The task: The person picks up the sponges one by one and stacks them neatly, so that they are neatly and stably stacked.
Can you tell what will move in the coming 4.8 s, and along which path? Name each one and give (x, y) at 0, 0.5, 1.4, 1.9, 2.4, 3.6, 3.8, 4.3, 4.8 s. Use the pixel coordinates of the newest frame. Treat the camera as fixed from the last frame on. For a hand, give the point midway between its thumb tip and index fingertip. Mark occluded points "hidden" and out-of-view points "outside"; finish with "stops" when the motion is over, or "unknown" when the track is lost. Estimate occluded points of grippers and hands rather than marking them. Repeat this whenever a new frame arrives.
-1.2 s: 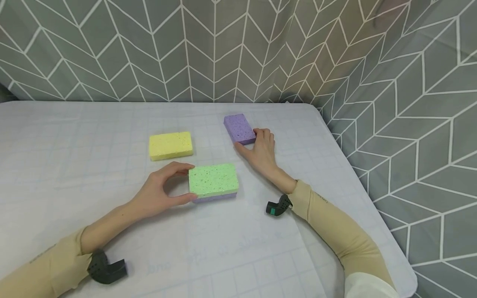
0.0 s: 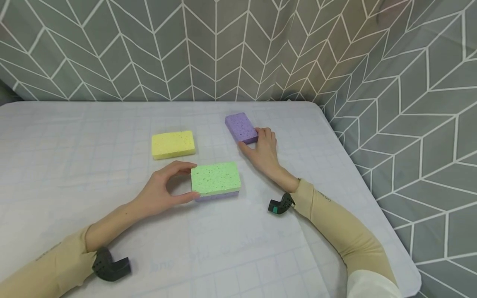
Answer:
purple sponge: (241, 128) (241, 129) (238, 129) (236, 130) (234, 131) (231, 134) (229, 135) (228, 137) (226, 141)
right hand: (246, 136) (245, 136) (245, 135) (244, 136) (244, 137) (243, 138) (242, 139) (241, 141) (239, 144)

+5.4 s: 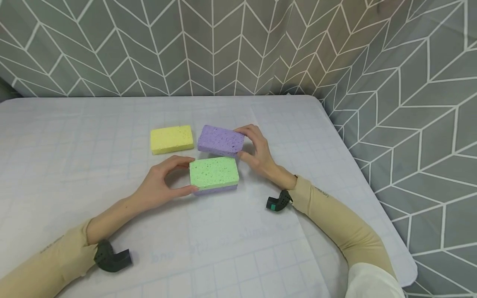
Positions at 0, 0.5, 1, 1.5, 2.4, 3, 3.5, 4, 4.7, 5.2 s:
purple sponge: (221, 141) (220, 144) (218, 148) (216, 153) (215, 159) (213, 163) stops
right hand: (235, 141) (234, 143) (233, 147) (231, 151) (228, 155) (228, 159) (226, 161) (223, 162) stops

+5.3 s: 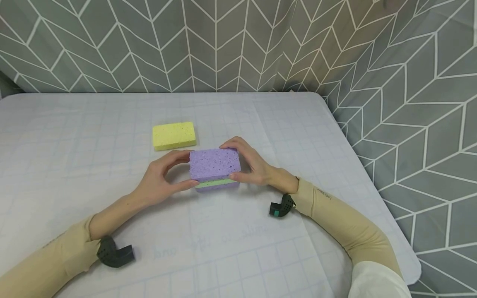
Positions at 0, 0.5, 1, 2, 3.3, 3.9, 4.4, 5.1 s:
left hand: (191, 170) (192, 171) (179, 151) (154, 135) stops

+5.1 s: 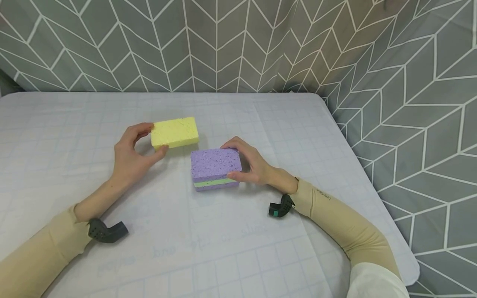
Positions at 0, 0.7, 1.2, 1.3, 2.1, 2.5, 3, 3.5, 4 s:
yellow sponge: (175, 132) (178, 134) (183, 137) (184, 136) (187, 140) (194, 146) (200, 152) (206, 156) (213, 158)
left hand: (154, 137) (158, 138) (161, 141) (162, 142) (163, 144) (172, 149) (177, 153) (184, 159) (190, 162)

